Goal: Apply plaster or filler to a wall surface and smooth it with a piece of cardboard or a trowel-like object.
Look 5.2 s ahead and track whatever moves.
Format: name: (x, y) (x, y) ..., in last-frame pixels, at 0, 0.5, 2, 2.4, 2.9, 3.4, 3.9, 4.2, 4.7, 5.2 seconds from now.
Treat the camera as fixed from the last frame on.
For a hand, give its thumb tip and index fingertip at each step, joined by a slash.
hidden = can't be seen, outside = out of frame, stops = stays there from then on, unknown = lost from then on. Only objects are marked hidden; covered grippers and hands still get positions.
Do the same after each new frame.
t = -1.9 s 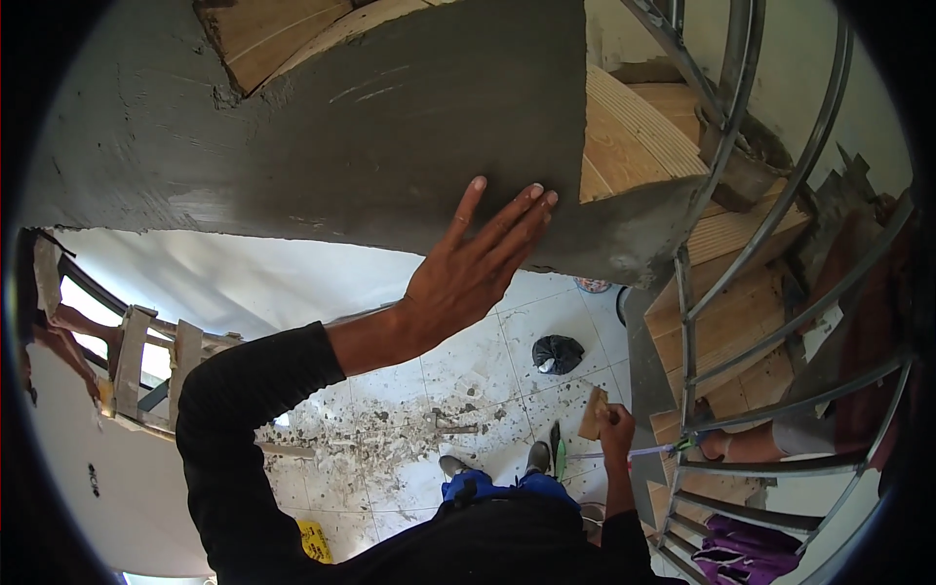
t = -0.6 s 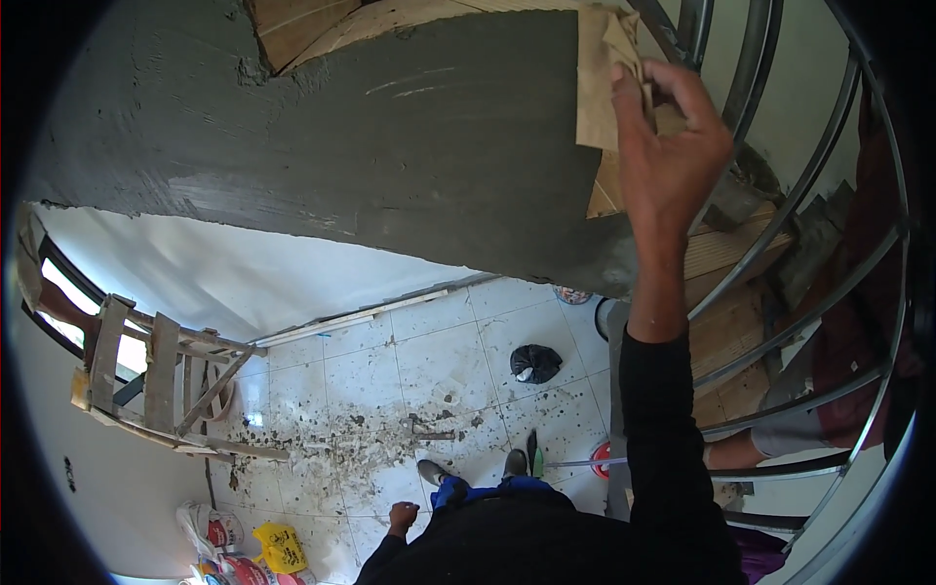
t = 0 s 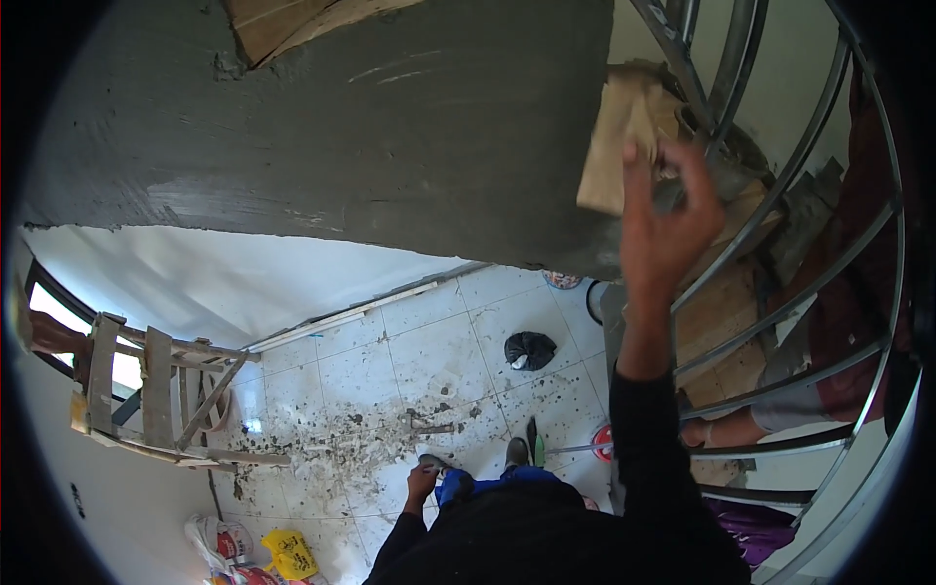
folded brown paper smoothing pad: (620, 142) (548, 265) (556, 280) (546, 339) (575, 225) (536, 229) (538, 171) (563, 250) (536, 282) (392, 283)
left hand: (437, 468)/(431, 463) (438, 482)/(433, 480) (458, 444)/(455, 437) (524, 313)/(536, 252) (520, 377)/(520, 347) (443, 489)/(438, 488) (430, 468)/(426, 463) (447, 459)/(444, 454) (438, 488)/(434, 484) (425, 466)/(421, 459)
right hand: (630, 154)/(642, 147) (557, 270)/(568, 265) (571, 299)/(581, 289) (555, 340)/(564, 336) (596, 244)/(601, 231) (550, 245)/(558, 233) (566, 198)/(566, 181) (576, 263)/(574, 252) (559, 286)/(558, 279) (436, 302)/(436, 292)

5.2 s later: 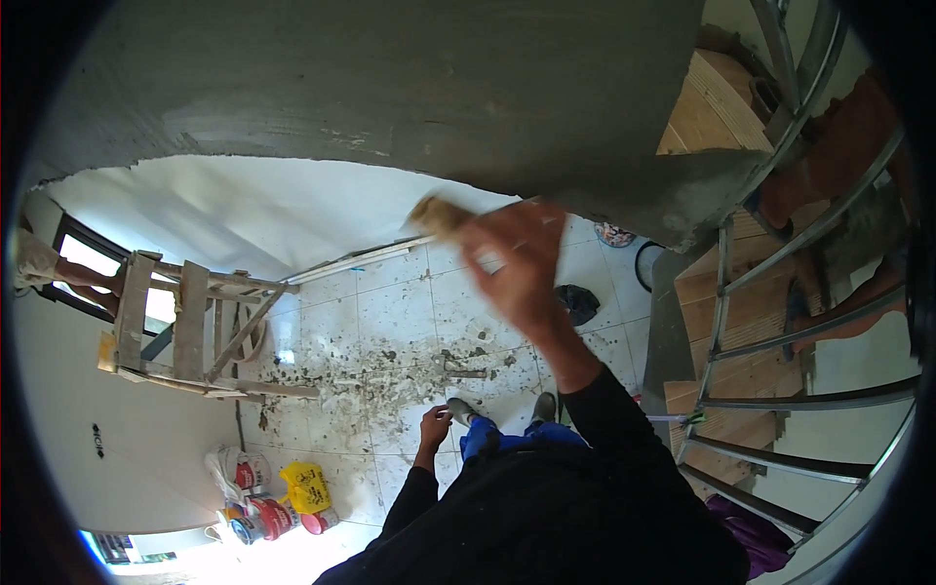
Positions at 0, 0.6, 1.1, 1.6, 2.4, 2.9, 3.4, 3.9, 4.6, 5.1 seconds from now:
folded brown paper smoothing pad: (439, 219) (400, 227) (585, 187) (569, 258) (607, 199) (572, 191) (637, 174) (568, 190) (548, 153) (627, 134)
left hand: (452, 413)/(449, 405) (431, 440)/(428, 435) (440, 456)/(437, 451) (455, 437)/(451, 432) (471, 456)/(469, 453) (472, 449)/(470, 446) (466, 444)/(466, 440) (464, 447)/(465, 445) (453, 447)/(453, 445) (451, 449)/(452, 448)
right hand: (485, 244)/(487, 233) (450, 252)/(455, 243) (576, 210)/(587, 206) (577, 280)/(582, 271) (606, 203)/(612, 191) (592, 202)/(591, 182) (629, 190)/(640, 171) (588, 203)/(584, 187) (557, 177)/(569, 158) (633, 160)/(650, 145)

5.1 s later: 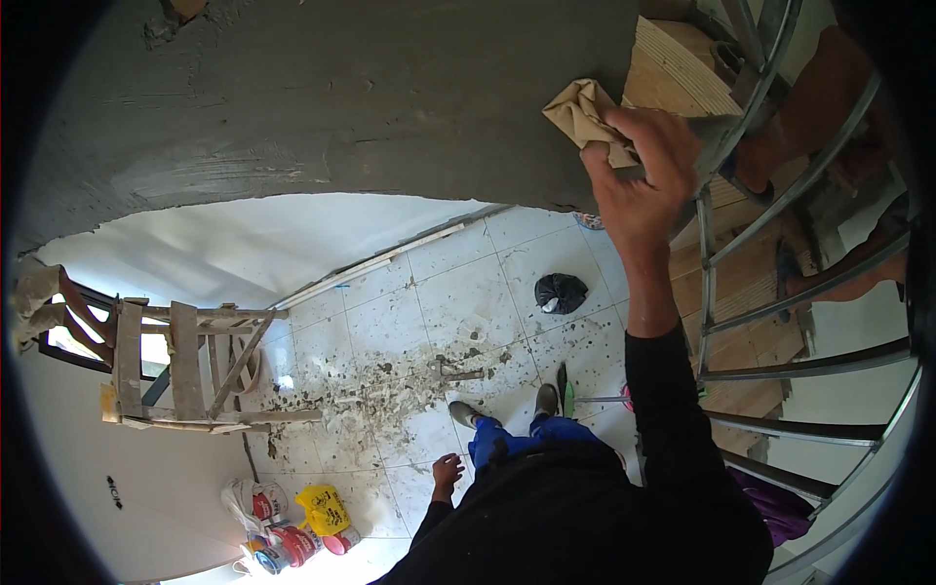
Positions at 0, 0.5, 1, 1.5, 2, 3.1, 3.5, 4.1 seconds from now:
folded brown paper smoothing pad: (585, 117) (514, 167) (619, 185) (551, 219) outside (591, 212) (609, 52) (624, 109)
left hand: (457, 454)/(458, 452) (456, 444)/(455, 440) (448, 457)/(449, 454) (466, 438)/(465, 434) (469, 444)/(469, 442) (462, 438)/(462, 434) (456, 427)/(455, 422) (464, 431)/(463, 428)
right hand: (595, 143)/(611, 125) (517, 193)/(539, 177) (624, 201)/(639, 188) (562, 235)/(570, 223) outside (598, 214)/(608, 202) (613, 70)/(632, 50) (635, 125)/(654, 107)

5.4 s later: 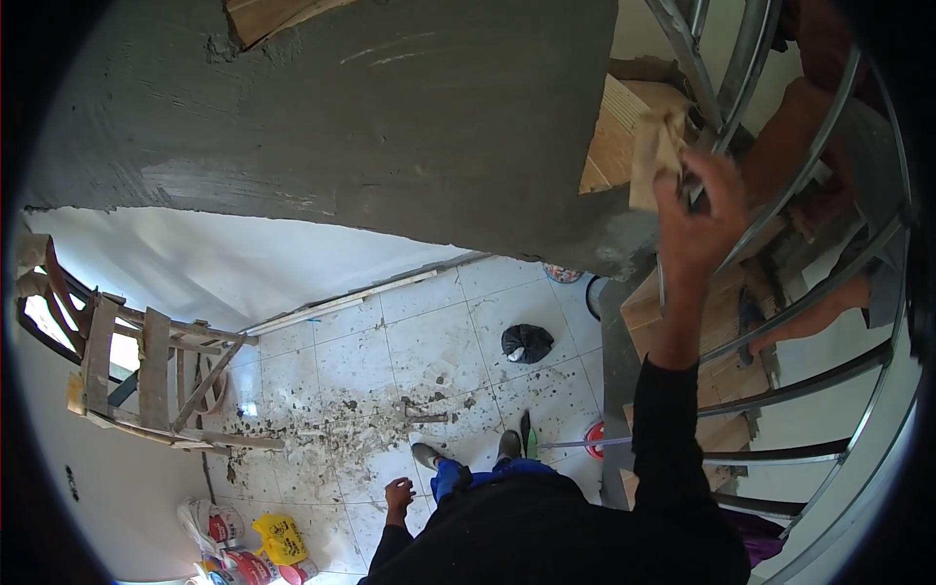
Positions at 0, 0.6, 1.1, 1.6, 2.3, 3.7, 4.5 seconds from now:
folded brown paper smoothing pad: (657, 158) (660, 189) (541, 111) (580, 227) (556, 268) (526, 234) (451, 203)
left hand: (410, 479)/(410, 476) (414, 485)/(415, 483) (428, 450)/(425, 444) (411, 478)/(410, 475) (421, 482)/(420, 480) (432, 460)/(429, 454) (426, 453)/(424, 446)
right hand: (669, 173)/(681, 157) (665, 193)/(677, 178) (550, 126)/(567, 110) (588, 239)/(603, 229) (562, 268)/(574, 256) (533, 250)/(542, 235) (451, 231)/(469, 214)

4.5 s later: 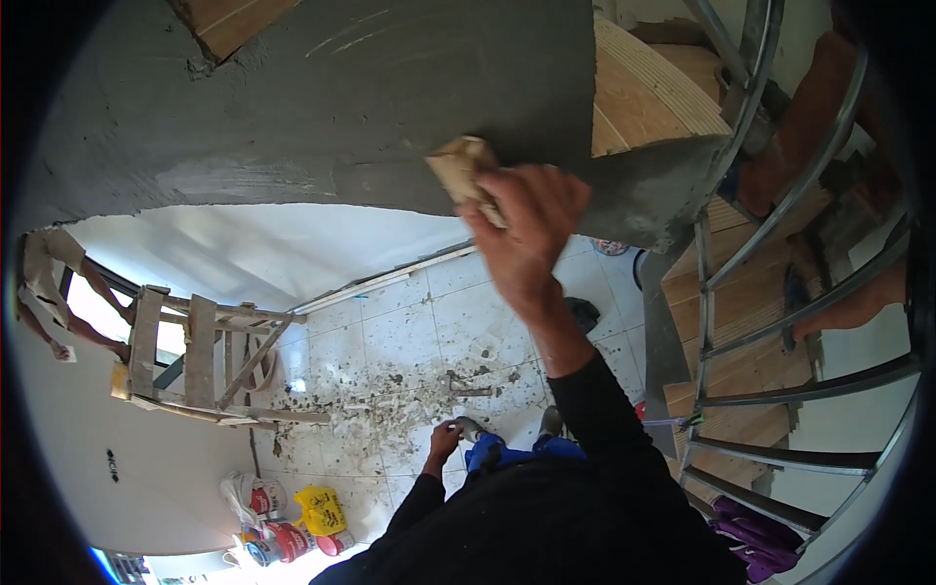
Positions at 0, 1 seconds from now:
folded brown paper smoothing pad: (467, 174) (532, 204)
left hand: (462, 426)/(461, 420) (432, 471)/(433, 467)
right hand: (470, 203)/(484, 184) (542, 231)/(554, 213)

